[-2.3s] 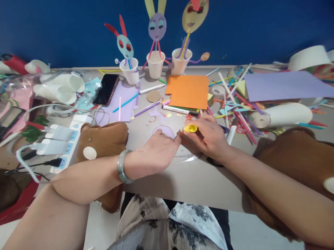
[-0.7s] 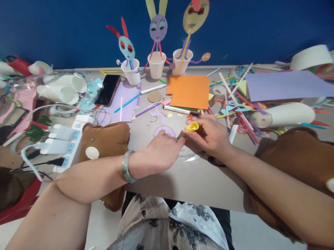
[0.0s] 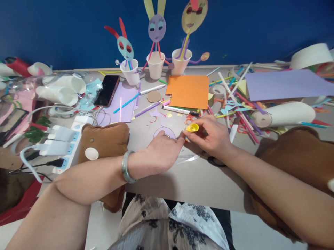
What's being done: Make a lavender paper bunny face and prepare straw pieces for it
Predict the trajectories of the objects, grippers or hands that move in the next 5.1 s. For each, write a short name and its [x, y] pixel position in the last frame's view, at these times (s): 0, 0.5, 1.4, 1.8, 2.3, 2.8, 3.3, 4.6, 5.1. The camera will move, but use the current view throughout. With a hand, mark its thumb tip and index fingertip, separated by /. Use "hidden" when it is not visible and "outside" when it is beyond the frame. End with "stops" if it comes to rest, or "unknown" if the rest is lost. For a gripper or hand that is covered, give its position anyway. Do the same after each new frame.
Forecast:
yellow glue stick: [192, 128] [193, 125] [192, 130] [195, 127] [193, 131] [197, 127] [207, 131] [194, 135] [196, 129]
left hand: [173, 147]/[180, 136] [173, 149]/[181, 137] [173, 149]/[180, 138] [173, 149]/[181, 138] [173, 150]/[180, 138] [173, 148]/[181, 137] [178, 148]/[180, 147] [175, 153]/[179, 149] [177, 153]/[183, 145]
right hand: [185, 130]/[189, 128] [188, 128]/[189, 126] [187, 131]/[187, 129] [189, 130]/[189, 128] [187, 133]/[188, 130] [191, 128]/[192, 126] [198, 133]/[204, 133] [188, 139]/[191, 138] [189, 132]/[193, 129]

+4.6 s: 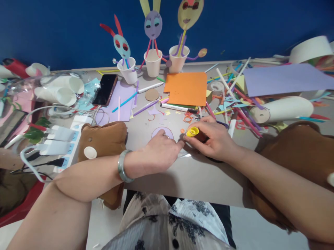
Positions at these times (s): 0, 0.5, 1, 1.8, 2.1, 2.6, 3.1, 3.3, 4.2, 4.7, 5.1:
yellow glue stick: [192, 132] [194, 126] [193, 127] [200, 130] [192, 135] [202, 119] [192, 124] [204, 116] [191, 117] hidden hidden
left hand: [174, 150]/[178, 146] [175, 151]/[182, 142] [174, 150]/[181, 141] [172, 153]/[178, 145] [172, 153]/[177, 146] [175, 146]/[181, 138] [171, 141]/[177, 135] [171, 141]/[180, 134] [153, 126]/[156, 120] [157, 134]/[156, 129] [156, 135]/[157, 130]
right hand: [186, 136]/[189, 135] [187, 129]/[191, 126] [187, 129]/[192, 129] [192, 133]/[194, 132] [187, 138]/[186, 137] [195, 122]/[199, 120] [187, 127]/[189, 124] [197, 118]/[201, 115] [187, 127]/[187, 128] [184, 126]/[183, 129] [184, 128]/[186, 131]

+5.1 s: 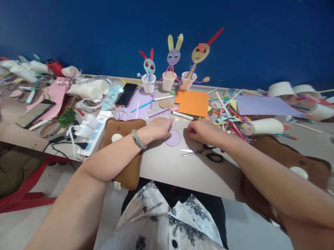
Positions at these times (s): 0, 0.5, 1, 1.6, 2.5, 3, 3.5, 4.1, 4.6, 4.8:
small orange paper eye: hidden [188, 125] [185, 129] [183, 127] [183, 127] [169, 131] [168, 135] stops
left hand: [168, 134]/[168, 131] [179, 127]/[180, 130] [186, 128]/[180, 130] [182, 125]/[179, 128] [173, 122]/[174, 123] [182, 159]/[181, 162] [192, 167]/[182, 162] stops
right hand: [190, 132]/[191, 135] [189, 125]/[189, 127] [188, 129]/[187, 131] [189, 126]/[190, 127] [182, 127]/[186, 130] [170, 130]/[172, 133] [168, 132]/[170, 135] stops

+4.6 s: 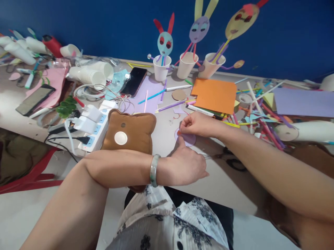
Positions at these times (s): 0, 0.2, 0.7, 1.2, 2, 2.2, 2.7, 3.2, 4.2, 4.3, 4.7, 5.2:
small orange paper eye: hidden hidden hidden hidden hidden hidden hidden [222, 121] [217, 126] [217, 125] [216, 124] [203, 129]
left hand: [208, 174]/[193, 164] [207, 173]/[193, 163] [208, 174]/[193, 163] [209, 173]/[194, 163] [209, 173]/[192, 163] [209, 171]/[192, 161] [212, 171]/[196, 159] [216, 143]/[209, 147] [217, 123]/[210, 128] [217, 122]/[211, 127] [215, 125]/[211, 127] [213, 135]/[209, 133]
right hand: [179, 132]/[182, 133] [179, 132]/[182, 134] [180, 132]/[183, 134] [181, 132]/[184, 130] [211, 136]/[208, 139] [210, 139]/[209, 141] [210, 138]/[210, 142] [226, 121]/[220, 123] [223, 128]/[225, 127] [219, 126]/[222, 126] [214, 126]/[217, 129] [209, 123]/[213, 128]

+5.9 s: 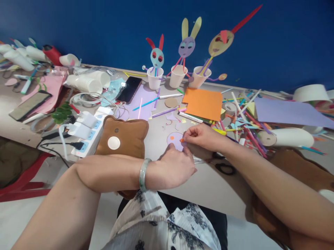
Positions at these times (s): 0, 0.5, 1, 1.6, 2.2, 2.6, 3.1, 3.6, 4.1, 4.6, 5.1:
left hand: [193, 167]/[189, 155] [193, 168]/[189, 153] [193, 170]/[188, 152] [193, 172]/[184, 156] [192, 172]/[186, 150] [193, 175]/[188, 148] [193, 173]/[188, 148] [195, 171]/[188, 148] [183, 137]/[178, 134] [175, 126]/[174, 126] [173, 130]/[175, 128]
right hand: [182, 140]/[185, 142] [182, 140]/[184, 142] [182, 140]/[185, 142] [182, 140]/[184, 142] [182, 139]/[186, 140] [181, 138]/[188, 137] [181, 134]/[188, 135] [193, 146]/[185, 144] [199, 143]/[189, 140] [194, 148]/[180, 145] [194, 148]/[181, 145]

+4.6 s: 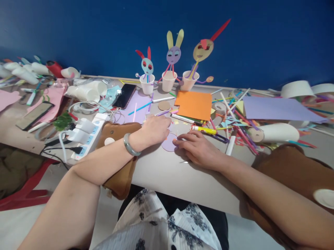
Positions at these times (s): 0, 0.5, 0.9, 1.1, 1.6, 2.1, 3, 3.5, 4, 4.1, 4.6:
lavender paper circle: [170, 143] [170, 143] [170, 143] [170, 143] [170, 143] [172, 143] [176, 142] [186, 132] [189, 132] [187, 135] [179, 134]
small orange paper eye: hidden hidden hidden [175, 141] [175, 141] [175, 141] [177, 142] [193, 131] [196, 131] [194, 133] [184, 131]
left hand: [166, 127]/[167, 127] [165, 131]/[168, 130] [169, 137]/[170, 123] [166, 139]/[169, 117] [172, 139]/[172, 126] [169, 146]/[170, 136] [178, 147]/[178, 134] [186, 131]/[180, 132] [192, 135]/[185, 133] [195, 136]/[189, 131] [187, 131]/[184, 130]
right hand: [185, 147]/[172, 145] [185, 147]/[173, 145] [188, 148]/[177, 147] [187, 149]/[179, 150] [184, 146]/[182, 147] [180, 146]/[182, 144] [182, 143]/[184, 139] [195, 133]/[199, 126] [194, 132]/[195, 139] [191, 134]/[193, 141] [220, 132]/[222, 136]

